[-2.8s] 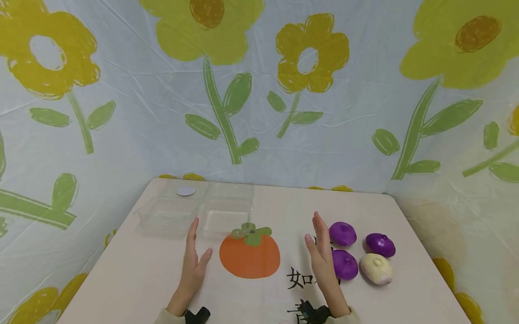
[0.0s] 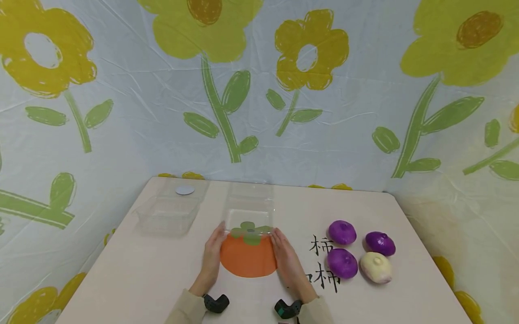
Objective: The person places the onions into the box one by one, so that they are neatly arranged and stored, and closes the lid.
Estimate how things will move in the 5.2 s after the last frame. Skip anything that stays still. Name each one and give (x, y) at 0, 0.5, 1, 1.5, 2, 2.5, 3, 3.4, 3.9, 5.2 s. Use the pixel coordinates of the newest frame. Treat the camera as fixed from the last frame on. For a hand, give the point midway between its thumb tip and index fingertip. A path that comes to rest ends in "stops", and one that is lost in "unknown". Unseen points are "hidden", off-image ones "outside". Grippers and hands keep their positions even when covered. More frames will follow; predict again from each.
clear plastic clamshell box: (250, 212) (260, 214) (261, 215) (264, 221) (264, 228) (260, 236) stops
left hand: (225, 230) (236, 232) (238, 235) (238, 239) (236, 241) (236, 252) (236, 249) (238, 244) stops
right hand: (280, 235) (292, 234) (292, 235) (296, 241) (293, 244) (292, 251) (295, 256) (295, 256) (295, 256) (347, 246)

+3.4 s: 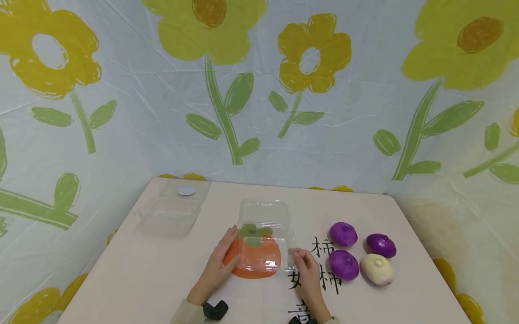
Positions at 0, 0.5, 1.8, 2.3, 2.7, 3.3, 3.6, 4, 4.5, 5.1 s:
purple onion: (344, 265) (344, 265) (344, 265) (344, 265) (344, 265) (344, 264) (344, 265) (343, 264) (340, 262) (334, 257)
right hand: (297, 257) (296, 258) (349, 248) (351, 254) (346, 257) (342, 263) (342, 263) (342, 263) (338, 261) (333, 255)

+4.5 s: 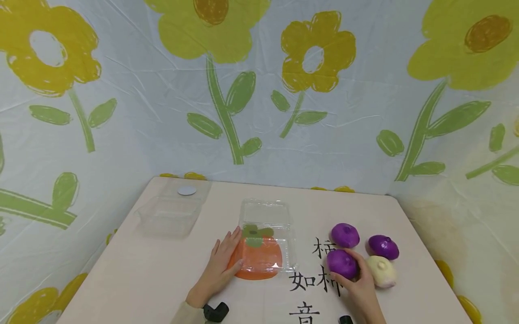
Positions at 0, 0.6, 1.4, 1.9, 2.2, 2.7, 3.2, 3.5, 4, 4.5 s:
purple onion: (342, 264) (336, 259) (318, 242) (298, 237) (284, 241) (272, 247) (258, 249) stops
right hand: (340, 262) (335, 257) (316, 242) (297, 237) (281, 241) (266, 247) (254, 250) (251, 249) (255, 250) (254, 246)

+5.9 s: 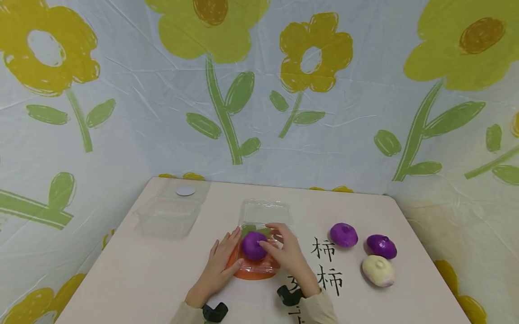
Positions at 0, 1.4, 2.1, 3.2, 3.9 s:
purple onion: (344, 235) (344, 235) (344, 235) (343, 232) (316, 229)
right hand: (264, 235) (344, 230) (347, 235) (347, 233) (321, 232)

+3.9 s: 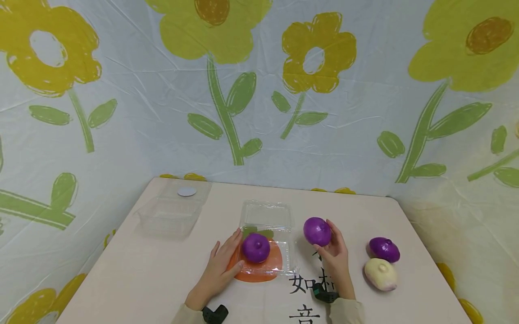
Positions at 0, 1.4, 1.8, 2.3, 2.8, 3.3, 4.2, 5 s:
purple onion: (318, 231) (287, 245) (282, 251) stops
right hand: (323, 234) (288, 248) (282, 253) (280, 252) (294, 234) (298, 234) stops

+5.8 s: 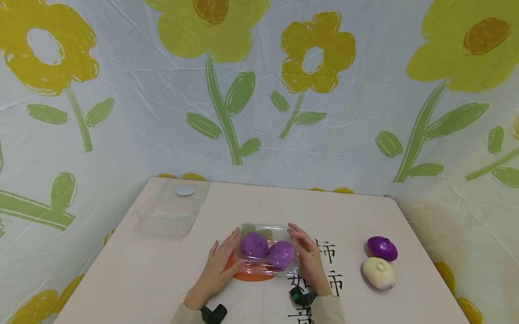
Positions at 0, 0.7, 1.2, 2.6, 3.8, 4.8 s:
left hand: (242, 249) (238, 245) (238, 247) (237, 263) (236, 272) (236, 271)
right hand: (293, 239) (293, 240) (295, 240) (299, 261) (296, 274) (298, 271)

